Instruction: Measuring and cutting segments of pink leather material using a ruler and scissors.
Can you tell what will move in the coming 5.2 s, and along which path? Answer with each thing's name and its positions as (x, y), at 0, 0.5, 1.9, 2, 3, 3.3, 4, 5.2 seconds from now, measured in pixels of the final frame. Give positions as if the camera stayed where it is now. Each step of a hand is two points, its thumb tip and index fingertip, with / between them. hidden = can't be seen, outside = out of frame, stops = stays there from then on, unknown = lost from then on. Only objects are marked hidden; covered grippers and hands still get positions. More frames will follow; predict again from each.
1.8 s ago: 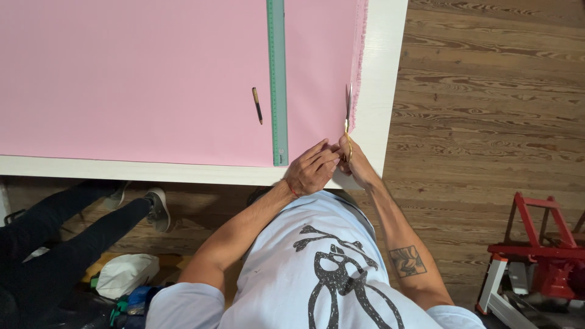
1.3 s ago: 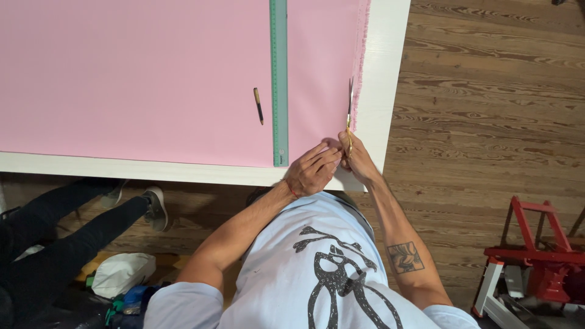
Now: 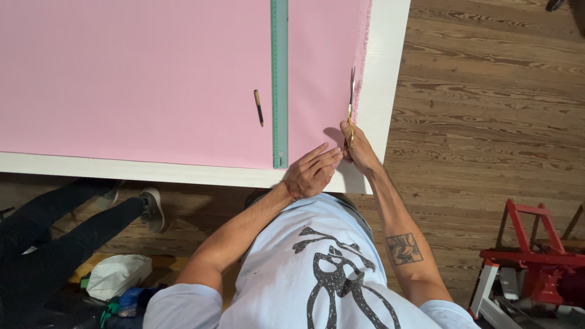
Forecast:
gold-handled scissors: (350, 110) (354, 107) (356, 87) (356, 86) (357, 76) (358, 73) (357, 65) (362, 49)
right hand: (347, 121)/(337, 131) (349, 115)/(336, 121) (353, 96)/(338, 107) (353, 95)/(339, 105) (356, 86)/(338, 102) (356, 83)/(340, 99) (357, 73)/(347, 97) (361, 60)/(356, 89)

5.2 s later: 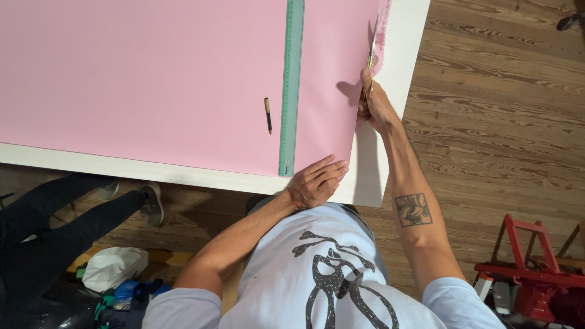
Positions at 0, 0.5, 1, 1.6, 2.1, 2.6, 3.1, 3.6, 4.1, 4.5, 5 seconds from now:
gold-handled scissors: (370, 59) (370, 58) (368, 52) (369, 48) (369, 46) (372, 45) (374, 41) (377, 36) (413, 37) (426, 54) (446, 86)
large pink leather sheet: (186, 86) (186, 86) (186, 86) (186, 86) (186, 86) (186, 86) (186, 86) (186, 86) (186, 86) (164, 28) (175, 7)
frayed pink leather strip: (379, 61) (379, 61) (379, 61) (379, 61) (379, 61) (379, 61) (379, 61) (379, 61) (419, 36) (411, 50) (418, 53)
left hand: (338, 179)/(340, 176) (338, 180)/(339, 178) (335, 180)/(338, 177) (336, 180)/(339, 176) (335, 181)/(338, 176) (335, 183)/(338, 179) (334, 183)/(337, 178) (329, 187)/(331, 187) (323, 190)/(328, 189) (247, 146)/(253, 144) (314, 140)/(315, 136)
right hand: (369, 69)/(362, 97) (366, 67)/(358, 91) (369, 60)/(362, 90) (369, 55)/(366, 87) (372, 55)/(365, 86) (371, 54)/(365, 84) (370, 49)/(368, 79) (377, 42)/(363, 73) (406, 33)/(389, 61) (385, 53)/(405, 50) (423, 69)/(425, 75)

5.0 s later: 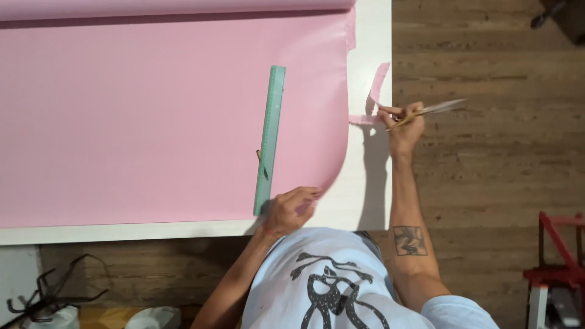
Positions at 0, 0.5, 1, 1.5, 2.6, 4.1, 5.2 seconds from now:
gold-handled scissors: (423, 111) (416, 177) (340, 200) (343, 240) outside (365, 81) (163, 109)
black and gold pen: (262, 164) (262, 164) (262, 164) (262, 164) (262, 164) (262, 164) (283, 140)
large pink leather sheet: (174, 122) (177, 134) stops
frayed pink leather strip: (375, 102) (346, 189) (279, 178) (293, 220) outside hidden hidden
left hand: (311, 197)/(312, 192) (353, 211)/(358, 172) (271, 186)/(268, 170) (301, 234)/(300, 208) (369, 296)/(374, 283) (260, 125)/(264, 111) (253, 131)/(261, 116)
right hand: (395, 103)/(400, 108) (359, 193)/(385, 186) (312, 203)/(330, 198) (309, 237)/(322, 228) outside (363, 107)/(371, 106) (208, 82)/(213, 73)

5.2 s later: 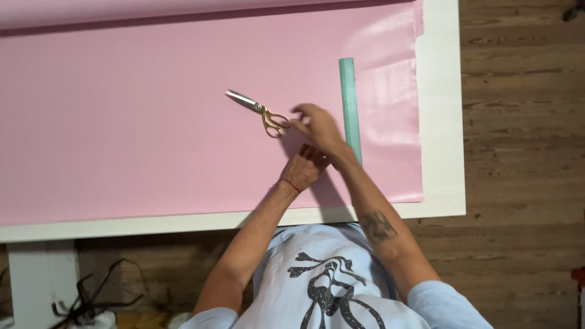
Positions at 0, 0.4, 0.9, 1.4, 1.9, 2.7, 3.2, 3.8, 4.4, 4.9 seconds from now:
green plastic ruler: (352, 123) (357, 137) (352, 144) (345, 163) (382, 154) (392, 157) (389, 160) (384, 158) (389, 165) (389, 165)
black and gold pen: (361, 176) (368, 168) (456, 194) (463, 200) (434, 218) (434, 216) (436, 218) (466, 155) (409, 99) (411, 102)
left hand: (322, 164)/(330, 151) (363, 170)/(366, 160) (349, 158)/(351, 134) (352, 178)/(338, 157) (396, 177)/(377, 134) (408, 183)/(394, 130) (407, 187)/(392, 135) (401, 190)/(389, 141) (409, 179)/(395, 135) (413, 177)/(398, 135)
right hand: (294, 123)/(295, 114) (372, 170)/(364, 172) (461, 191)/(450, 205) (463, 201)/(459, 214) (418, 247)/(435, 218) (411, 241)/(434, 215) (416, 238)/(436, 220) (458, 152)/(464, 154) (402, 95)/(410, 97) (404, 93)/(416, 98)

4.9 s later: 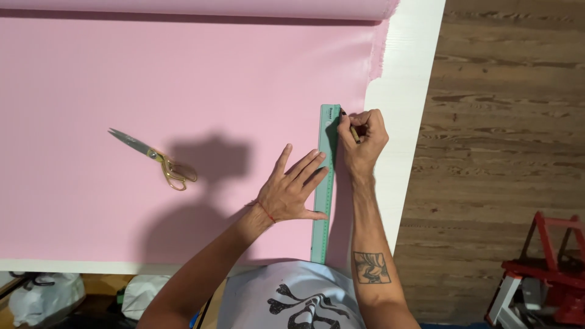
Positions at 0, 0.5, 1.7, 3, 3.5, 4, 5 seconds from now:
gold-handled scissors: (155, 154) (155, 154) (155, 154) (320, 143) (437, 172) stops
green plastic ruler: (324, 183) (324, 183) (324, 183) (324, 183) (283, 134) (272, 133) (264, 140)
black and gold pen: (351, 128) (345, 124) (367, 142) (358, 238) (373, 236) (339, 241) (284, 241)
left hand: (326, 221)/(324, 168) (327, 216)/(320, 166) (319, 235)/(316, 181) (314, 190)/(315, 165) (276, 181)/(281, 122) (262, 183)/(267, 119) (245, 193)/(259, 119)
right hand: (344, 115)/(356, 127) (340, 112)/(349, 120) (361, 135)/(369, 143) (348, 227)/(355, 226) (362, 227)/(367, 228) (331, 230)/(334, 229) (259, 234)/(284, 232)

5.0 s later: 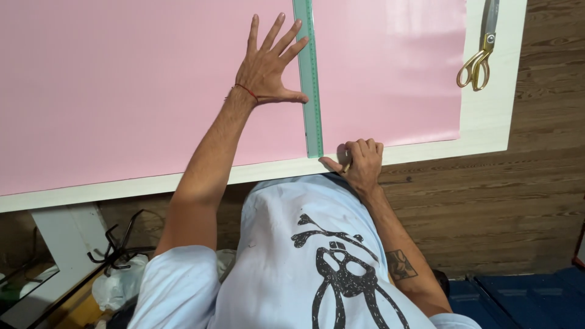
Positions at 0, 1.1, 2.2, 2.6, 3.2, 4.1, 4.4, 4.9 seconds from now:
green plastic ruler: (309, 73) (311, 82) (317, 92) (317, 92) (317, 92) (322, 104) (284, 72) (240, 42)
black and gold pen: (348, 159) (352, 39) (325, 23) (327, 27) (329, 25) (404, 109) (469, 190) (531, 266)
left hand: (309, 109)/(309, 38) (310, 121)/(308, 59) (321, 129)/(316, 72) (320, 127)/(317, 72) (321, 127)/(318, 69) (323, 128)/(321, 70) (279, 94)/(264, 54) (241, 72)/(214, 31)
right hand: (322, 159)/(346, 150) (343, 29)/(351, 27) (317, 15)/(328, 19) (320, 21)/(328, 21) (321, 17)/(330, 18) (400, 96)/(406, 94) (485, 179)/(492, 170) (576, 275)/outside

